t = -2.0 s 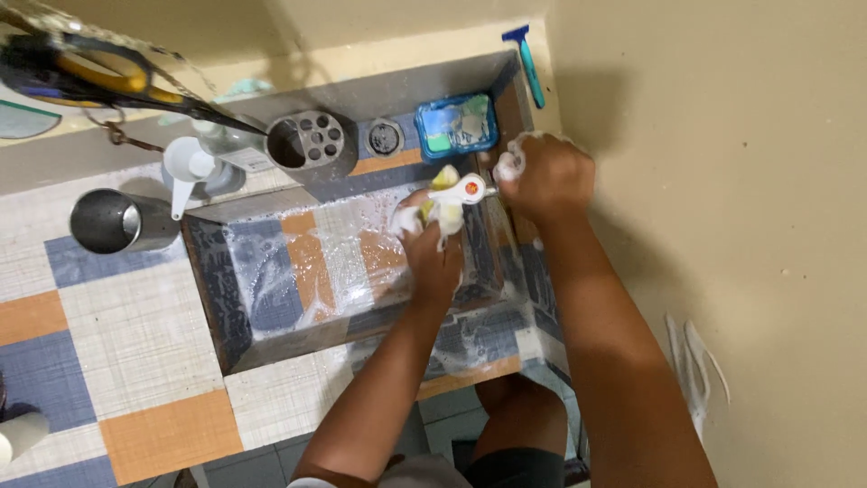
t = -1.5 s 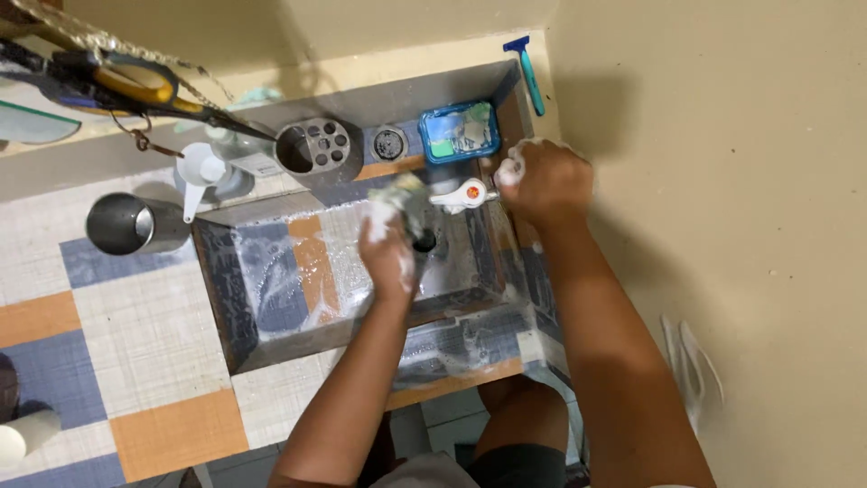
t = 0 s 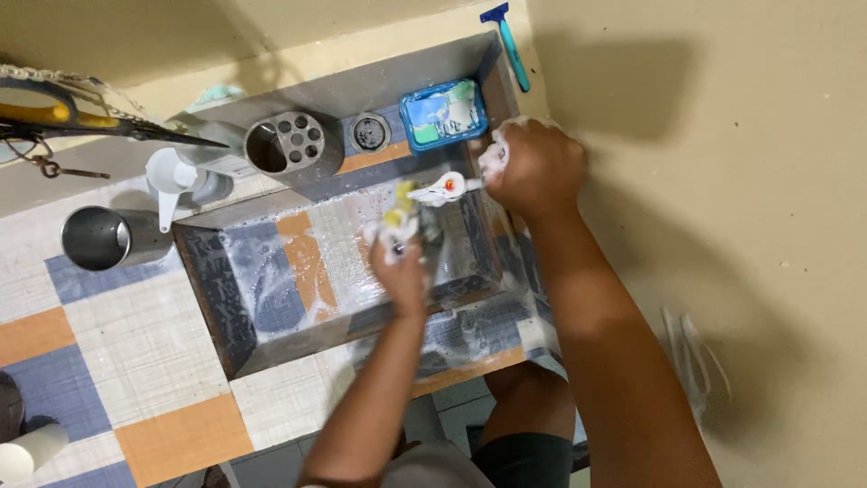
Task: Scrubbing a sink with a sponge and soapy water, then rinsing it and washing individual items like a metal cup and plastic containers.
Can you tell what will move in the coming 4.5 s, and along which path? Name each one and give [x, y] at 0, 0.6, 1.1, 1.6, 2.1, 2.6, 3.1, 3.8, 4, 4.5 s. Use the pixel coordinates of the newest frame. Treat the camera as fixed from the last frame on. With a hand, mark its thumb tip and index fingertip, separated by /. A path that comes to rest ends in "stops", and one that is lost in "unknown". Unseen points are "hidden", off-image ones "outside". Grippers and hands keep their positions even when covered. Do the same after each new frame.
yellow and green sponge: [401, 210] [469, 215] [471, 207] [469, 186] [460, 177] [429, 200] [429, 253] [323, 322] [327, 316] [420, 213]
left hand: [418, 241]/[398, 217] [436, 225]/[422, 214] [459, 219]/[470, 207] [482, 217]/[483, 204] [454, 229]/[459, 218] [435, 212]/[424, 200] [424, 267]/[412, 254] [319, 336]/[307, 320] [328, 329]/[316, 311] [442, 237]/[424, 215]
right hand: [494, 149]/[500, 138] [491, 151]/[498, 136] [487, 161]/[498, 142] [486, 156]/[494, 138] [486, 158]/[497, 137] [492, 151]/[502, 138] [496, 164]/[492, 134] [454, 251]/[456, 238] [432, 245]/[429, 243] [423, 182]/[419, 185]

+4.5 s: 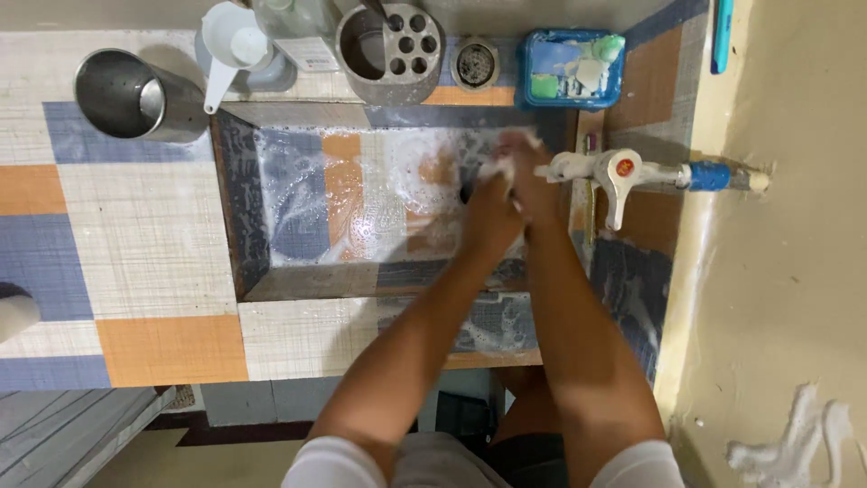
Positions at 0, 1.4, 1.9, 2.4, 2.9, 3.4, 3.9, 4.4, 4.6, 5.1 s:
yellow and green sponge: [504, 169] [508, 148] [530, 168] [515, 175] [510, 209] [459, 132] [505, 144] [356, 191] [375, 150] [398, 130]
left hand: [519, 204]/[507, 173] [260, 254]/[261, 231] [262, 253]/[261, 236] [261, 251]/[262, 236] [259, 246]/[260, 233] [262, 246]/[263, 235] [259, 246]/[260, 234] [263, 255]/[263, 248] stops
right hand: [523, 135]/[512, 137] [492, 164]/[509, 140] [522, 179]/[523, 188] [504, 199]/[510, 192] [504, 212]/[502, 196] [445, 145]/[445, 134] [487, 157]/[492, 149] [360, 214]/[358, 209] [370, 169]/[376, 165] [394, 148]/[396, 145]

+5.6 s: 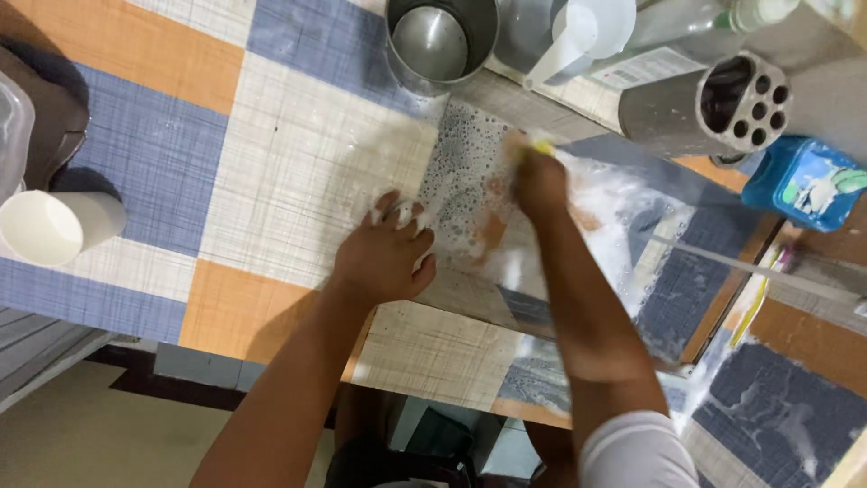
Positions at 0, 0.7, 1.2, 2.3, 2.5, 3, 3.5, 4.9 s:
yellow and green sponge: [536, 150] [559, 152] [596, 170] [488, 120] [470, 119] [531, 118] [509, 110] [513, 271]
left hand: [430, 254]/[422, 237] [431, 252]/[422, 236] [430, 251]/[425, 235] [424, 254]/[420, 240] [424, 254]/[421, 233] [424, 253]/[421, 228] [423, 258]/[420, 232] [366, 292]/[365, 269]
right hand: [523, 171]/[524, 167] [541, 166]/[544, 150] [577, 171]/[585, 175] [489, 121]/[484, 117] [464, 114]/[466, 120] [521, 111]/[532, 123] [488, 90]/[490, 102] [623, 487]/[623, 464]

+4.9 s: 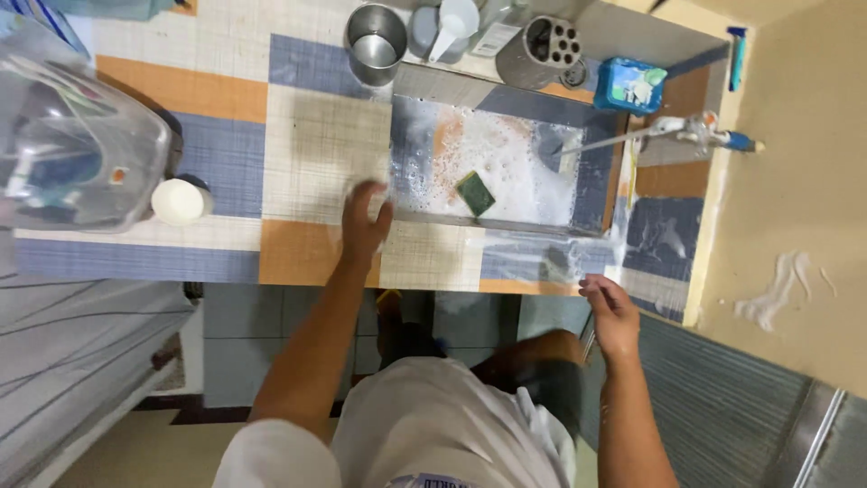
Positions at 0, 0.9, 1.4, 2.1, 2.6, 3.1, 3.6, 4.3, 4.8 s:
yellow and green sponge: [474, 194] [474, 194] [474, 194] [474, 194] [496, 208] [480, 206] stops
metal cup: [375, 43] [375, 43] [375, 43] [389, 74] [569, 166] [594, 162] [587, 165] [577, 171] [589, 176]
left hand: [387, 205]/[383, 187] [358, 322]/[340, 304] [350, 251]/[336, 223] [358, 217]/[352, 186] [518, 204]/[517, 184] [597, 160]/[589, 138] [588, 165]/[579, 151] [563, 150]/[557, 163] [569, 152]/[572, 170]
right hand: [592, 292]/[588, 280] [599, 318]/[596, 308] [477, 220]/[484, 202] [401, 109]/[401, 105] [580, 182]/[576, 180] [604, 181]/[600, 176] [606, 182]/[597, 183] [593, 195]/[587, 194] [614, 193]/[606, 187]

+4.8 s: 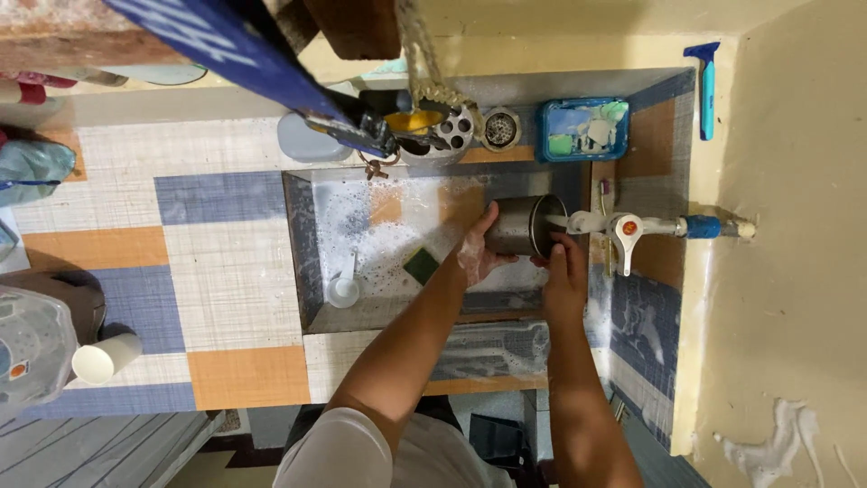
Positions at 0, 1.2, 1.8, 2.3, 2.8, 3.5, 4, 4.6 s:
metal cup: [526, 226] [523, 223] [214, 256] [63, 221] [85, 195] [135, 261] [114, 278] [38, 271]
left hand: [493, 201]/[514, 211] [486, 200]/[513, 204] [155, 263]/[198, 241] outside/[30, 209] [55, 192]/[54, 147] [67, 267]/[101, 239] [32, 287]/[84, 252] outside/[26, 241]
right hand: [560, 247]/[553, 234] [574, 242]/[568, 228] [294, 286]/[289, 269] [85, 182]/[42, 169] [168, 151]/[143, 111] [218, 203]/[229, 160] [69, 268]/[39, 235] [44, 207]/[42, 171]

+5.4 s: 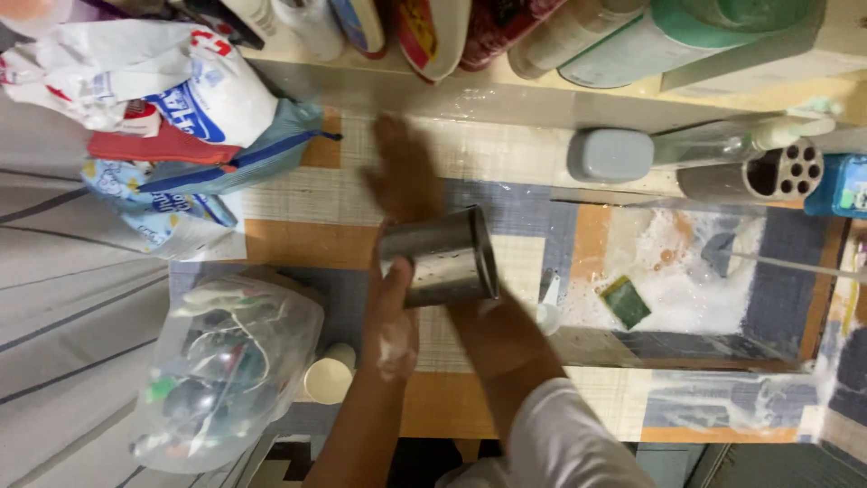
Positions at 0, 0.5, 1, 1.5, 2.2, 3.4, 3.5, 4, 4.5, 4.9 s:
metal cup: [439, 258] [453, 260] [460, 302] [483, 351] [488, 374] stops
gray-blue plastic container: [611, 155] [581, 151] [582, 166] [629, 290] outside outside outside outside outside outside
left hand: [399, 265]/[393, 220] [411, 266]/[405, 232] [425, 303]/[410, 270] [466, 336]/[446, 294] outside/[735, 475] outside outside outside outside outside
right hand: [363, 172]/[377, 121] [554, 182]/[582, 135] [568, 203]/[589, 135] [618, 322]/[642, 270] outside outside outside outside outside outside

